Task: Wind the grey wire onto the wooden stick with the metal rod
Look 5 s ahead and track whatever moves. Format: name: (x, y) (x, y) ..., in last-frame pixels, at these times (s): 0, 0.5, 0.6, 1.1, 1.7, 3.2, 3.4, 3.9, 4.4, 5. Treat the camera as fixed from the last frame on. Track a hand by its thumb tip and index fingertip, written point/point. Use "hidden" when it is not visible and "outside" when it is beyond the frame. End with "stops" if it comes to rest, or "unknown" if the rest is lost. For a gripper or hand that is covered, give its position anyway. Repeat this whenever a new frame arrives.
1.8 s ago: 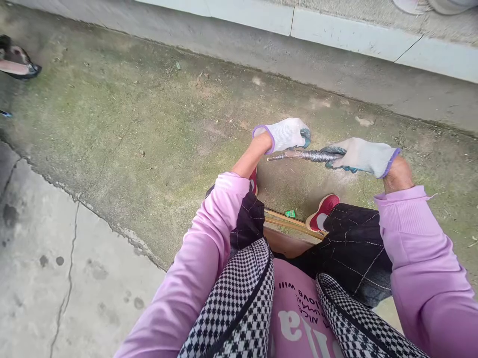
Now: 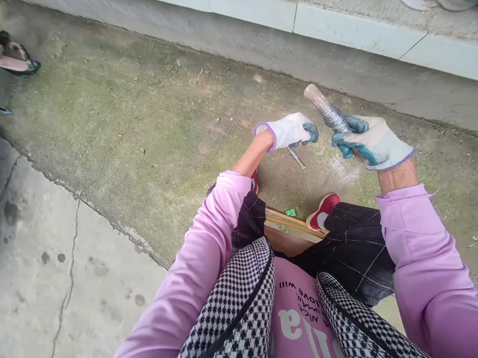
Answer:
thick wooden stick wound with grey wire: (335, 119) (338, 112) (328, 124) (318, 156) (320, 148) (314, 160) (335, 137) (341, 112) (360, 96) (340, 107)
short thin rod: (296, 157) (297, 159) (296, 159) hidden hidden (274, 159) (281, 156) (305, 153) (280, 154) (299, 153)
left hand: (307, 140)/(312, 143) (310, 147)/(317, 151) (308, 144)/(313, 150) (306, 143)/(305, 146) (301, 146)/(299, 150) (304, 141)/(308, 146) (307, 135)/(317, 139) (320, 132)/(322, 131) (328, 126)/(325, 128) (321, 133)/(320, 141)
right hand: (324, 145)/(337, 134) (329, 135)/(335, 125) (330, 141)/(333, 135) (330, 174)/(327, 166) (330, 159)/(331, 157) (326, 175)/(322, 169) (334, 161)/(331, 150) (334, 142)/(339, 128) (342, 128)/(346, 110) (334, 130)/(339, 122)

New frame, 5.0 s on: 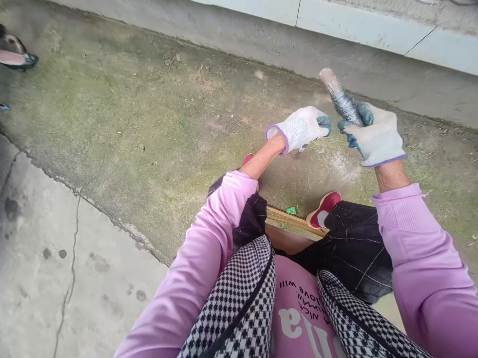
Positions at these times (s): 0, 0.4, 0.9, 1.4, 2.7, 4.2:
thick wooden stick wound with grey wire: (344, 104) (347, 103) (353, 98) (351, 98) stops
short thin rod: (300, 151) (295, 155) (289, 159) (291, 154) (288, 157) hidden
left hand: (324, 130)/(323, 139) (320, 127)/(320, 128) (320, 118)/(317, 117) (313, 116)/(314, 116) (317, 121)/(320, 121) (317, 130)/(321, 129)
right hand: (337, 128)/(342, 119) (337, 127)/(341, 116) (333, 124)/(352, 115) stops

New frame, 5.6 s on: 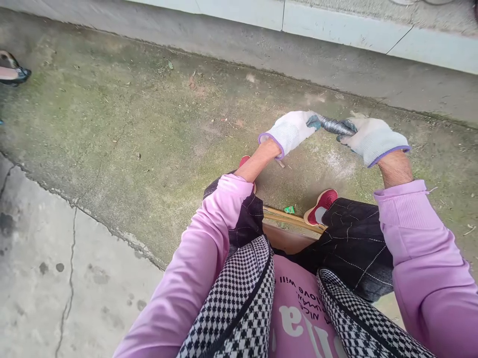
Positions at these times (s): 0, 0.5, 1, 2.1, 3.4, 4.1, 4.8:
thick wooden stick wound with grey wire: (334, 126) (336, 116) (339, 112) stops
left hand: (315, 124)/(316, 131) (312, 138)/(306, 139) (316, 134)/(307, 144) (307, 122)/(308, 123) (310, 125)/(310, 132) (305, 127)/(306, 130) (305, 132)/(308, 133)
right hand: (340, 139)/(338, 136) (338, 131)/(339, 124) (339, 127)/(340, 121) (338, 129)/(338, 124) stops

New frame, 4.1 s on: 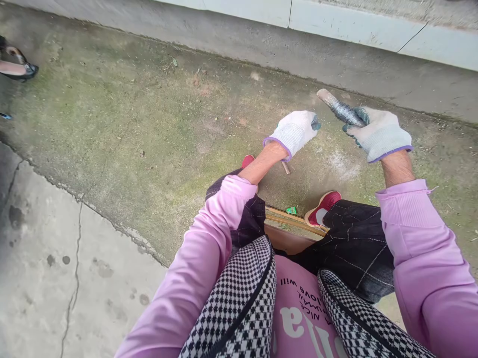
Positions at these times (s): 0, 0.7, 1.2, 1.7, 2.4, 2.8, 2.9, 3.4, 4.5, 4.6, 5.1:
thick wooden stick wound with grey wire: (344, 112) (344, 112) (344, 112) (343, 113) (356, 103) (352, 103) (353, 103) (367, 95) (351, 110) (342, 130) (328, 145)
left hand: (310, 128)/(312, 131) (310, 133)/(313, 133) (314, 130)/(315, 132) (311, 130)/(310, 129) (311, 128)/(312, 127) (313, 130)/(315, 128) (312, 129)/(315, 128) (318, 124)/(320, 127) (326, 140)/(329, 148) (322, 134)/(325, 141) (312, 121)/(317, 124)
right hand: (344, 131)/(345, 126) (344, 131)/(343, 126) (345, 131)/(345, 125) (343, 132)/(344, 127) (346, 126)/(348, 113) (344, 129)/(348, 120) (341, 127)/(347, 118) (345, 117)/(359, 107) (348, 128)/(347, 122) (339, 142)/(337, 141) (331, 166)/(327, 153)

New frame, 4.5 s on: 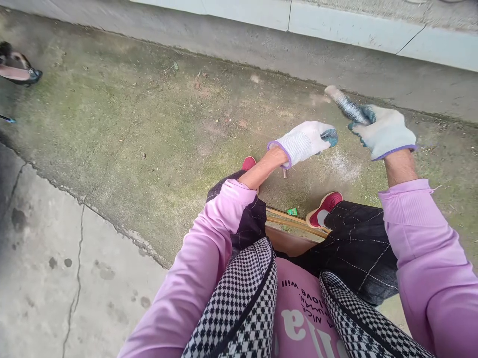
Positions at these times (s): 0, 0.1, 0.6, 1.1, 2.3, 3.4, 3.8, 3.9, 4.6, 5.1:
thick wooden stick wound with grey wire: (351, 111) (342, 131) (328, 146) (369, 93) (325, 148) (330, 141) (328, 136) (327, 133) (347, 106) (330, 123)
short thin rod: (285, 168) (285, 168) (285, 168) (284, 165) (284, 163) (282, 158) (282, 158) (282, 158) (279, 157) (274, 161)
left hand: (326, 141)/(330, 149) (322, 135)/(325, 142) (312, 122)/(317, 126) (330, 106)/(334, 121) (315, 133)/(316, 139) (317, 119)/(320, 119) (314, 107)/(318, 112) (313, 100)/(316, 108) (322, 103)/(322, 109) (319, 139)/(320, 136)
right hand: (348, 128)/(347, 123) (339, 143)/(338, 142) (332, 167)/(328, 155) (349, 121)/(354, 105) (328, 164)/(324, 156) (333, 162)/(326, 151) (329, 157)/(325, 145) (328, 155)/(326, 143) (333, 136)/(337, 120) (335, 135)/(333, 131)

